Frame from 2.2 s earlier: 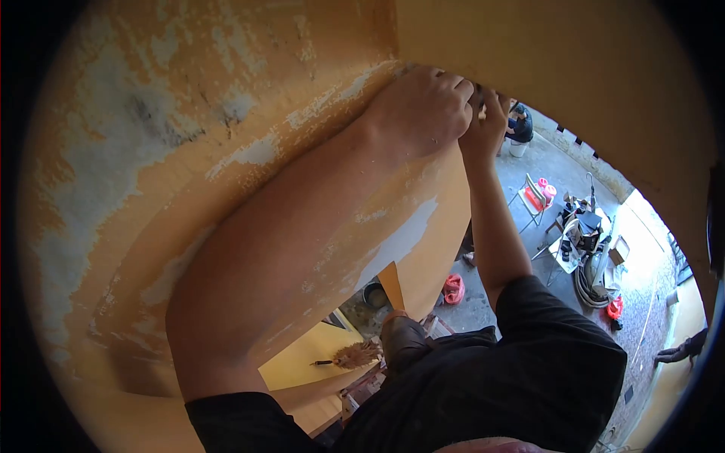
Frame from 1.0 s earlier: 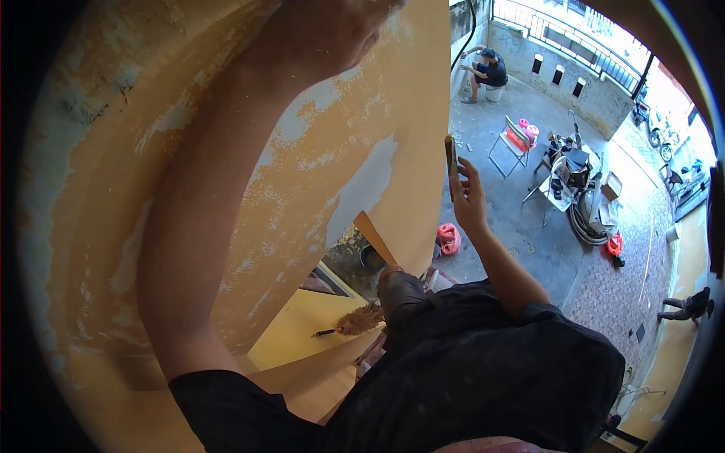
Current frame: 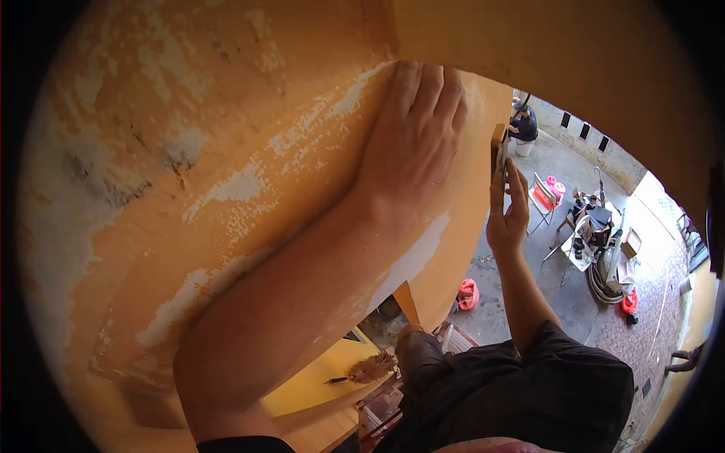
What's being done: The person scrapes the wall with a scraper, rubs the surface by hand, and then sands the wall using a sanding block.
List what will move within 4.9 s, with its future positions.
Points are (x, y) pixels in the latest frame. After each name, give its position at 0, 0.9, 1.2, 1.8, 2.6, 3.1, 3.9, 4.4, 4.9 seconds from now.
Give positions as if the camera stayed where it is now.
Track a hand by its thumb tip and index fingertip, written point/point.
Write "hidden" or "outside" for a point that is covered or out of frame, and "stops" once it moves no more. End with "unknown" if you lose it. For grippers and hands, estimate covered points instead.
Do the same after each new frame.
dark rectangular sanding block: (498, 156) (475, 118) (476, 94) (480, 93) (493, 199) (478, 224) (490, 229) (488, 213) (509, 132)
left hand: (449, 124)/(448, 76) (448, 127)/(449, 83) (454, 130)/(453, 82) (456, 130)/(460, 87) (461, 155)/(485, 132) (463, 194)/(495, 185) (457, 198)/(479, 183) (457, 193)/(478, 175) (479, 168)/(492, 136)
right hand: (495, 185)/(507, 160) (470, 146)/(481, 120) (471, 121)/(482, 94) (478, 108)/(495, 83) (496, 212)/(498, 188) (494, 224)/(478, 200) (510, 220)/(499, 200) (481, 237)/(490, 217) (502, 163)/(519, 141)

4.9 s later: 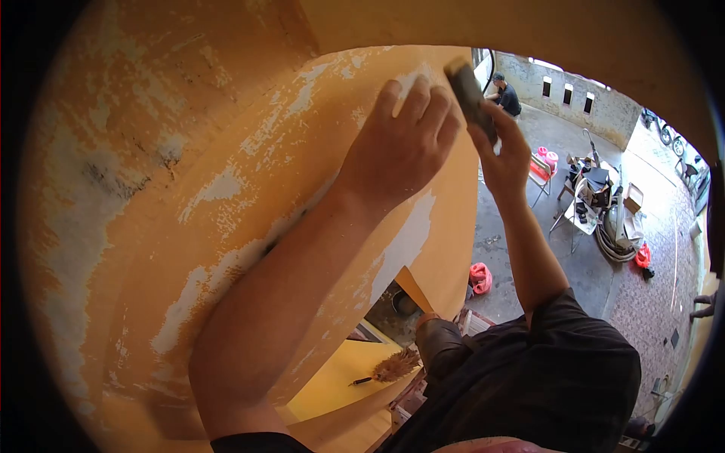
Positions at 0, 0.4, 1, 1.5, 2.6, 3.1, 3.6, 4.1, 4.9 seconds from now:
dark rectangular sanding block: (469, 100) (433, 92) (430, 79) (427, 67) (424, 53) (432, 102) (426, 68) (426, 106) (427, 84)
left hand: (440, 137)/(446, 104) (409, 109)/(395, 78) (410, 106)/(394, 81) (410, 114)/(391, 87) (409, 112)/(391, 89) (407, 115)/(391, 94) (408, 120)/(396, 99) (404, 117)/(392, 93) (407, 121)/(393, 101)
right hand: (469, 131)/(480, 107) (433, 110)/(441, 86) (434, 109)/(441, 86) (427, 97)/(435, 74) (421, 81)/(431, 60) (431, 135)/(437, 115) (423, 91)/(433, 71) (423, 135)/(432, 113) (421, 96)/(431, 74)

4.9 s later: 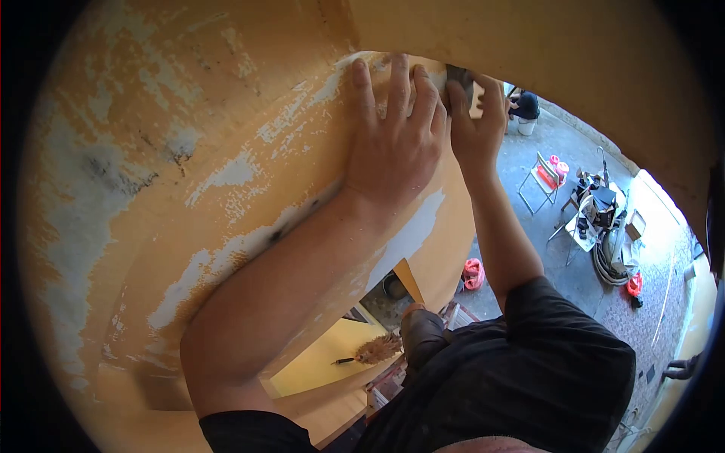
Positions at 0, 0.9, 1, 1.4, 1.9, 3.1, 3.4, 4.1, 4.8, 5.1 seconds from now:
dark rectangular sanding block: (459, 86) (497, 207) (505, 223) (541, 292) (539, 271) (484, 190) (476, 196) (462, 184) (468, 191) (472, 196)
right hand: (451, 97)/(465, 77) (495, 222)/(504, 209) (502, 235)/(513, 222) (538, 293)/(552, 297) (535, 269)/(531, 270) (497, 199)/(486, 178) (491, 205)/(477, 183) (476, 200)/(467, 167) (478, 206)/(471, 175) (483, 212)/(476, 180)

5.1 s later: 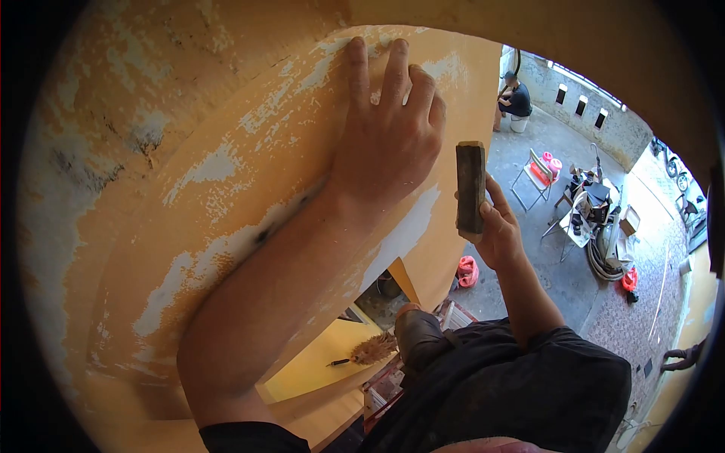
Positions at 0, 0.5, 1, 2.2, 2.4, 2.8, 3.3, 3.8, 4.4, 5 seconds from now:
dark rectangular sanding block: (470, 189) (471, 195) (474, 207) (493, 124) (472, 71) (465, 56) (460, 80) (465, 30) (461, 16) (462, 20)
right hand: (482, 205)/(474, 173) (473, 213)/(478, 178) (478, 226)/(480, 191) (487, 150)/(501, 116) (467, 94)/(481, 63) (459, 66)/(471, 40) (450, 106)/(464, 79) (455, 67)/(468, 41) (452, 56)/(470, 28) (451, 55)/(471, 27)

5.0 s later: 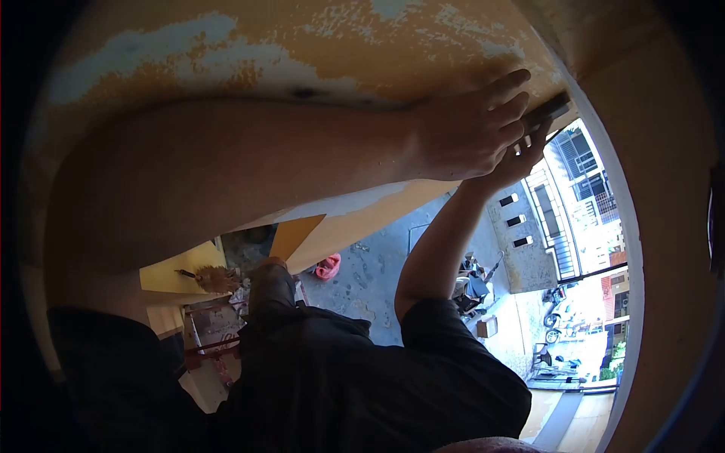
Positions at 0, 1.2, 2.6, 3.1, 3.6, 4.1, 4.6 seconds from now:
dark rectangular sanding block: (544, 116) (541, 118) (536, 119) (492, 168) (434, 225) (424, 232) (413, 226)
left hand: (483, 147)/(485, 131) (489, 147)/(494, 128) (489, 143)/(491, 125) (484, 146)/(489, 132) (458, 169)/(461, 154) (456, 173)/(462, 156) (451, 174)/(459, 156)
right hand: (514, 124)/(542, 124) (514, 125)/(540, 122) (505, 129)/(531, 127) (477, 176)/(497, 167) (429, 232)/(446, 222) (418, 240)/(437, 227) (407, 236)/(425, 221)

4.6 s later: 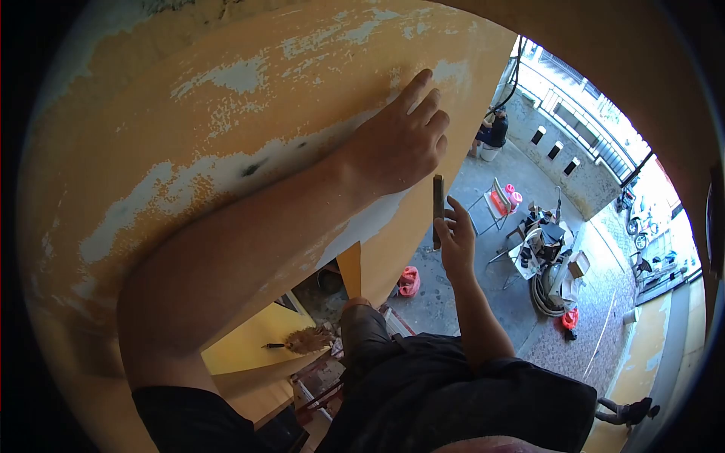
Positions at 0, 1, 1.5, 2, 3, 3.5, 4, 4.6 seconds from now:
dark rectangular sanding block: (438, 211) (467, 164) (479, 52) (470, 73) (471, 70) (479, 51) (481, 58) (469, 71)
left hand: (426, 149)/(425, 130) (429, 130)/(424, 110) (428, 110)/(428, 80) (426, 118)/(423, 83) (426, 116)/(423, 89) (432, 112)/(430, 86) (442, 97)/(445, 58) (434, 74)/(426, 31)
right hand: (437, 222)/(448, 200) (462, 176)/(477, 156) (471, 61)/(488, 45) (460, 87)/(478, 71) (459, 90)/(476, 75) (467, 70)/(486, 58) (462, 84)/(480, 68) (457, 87)/(475, 70)

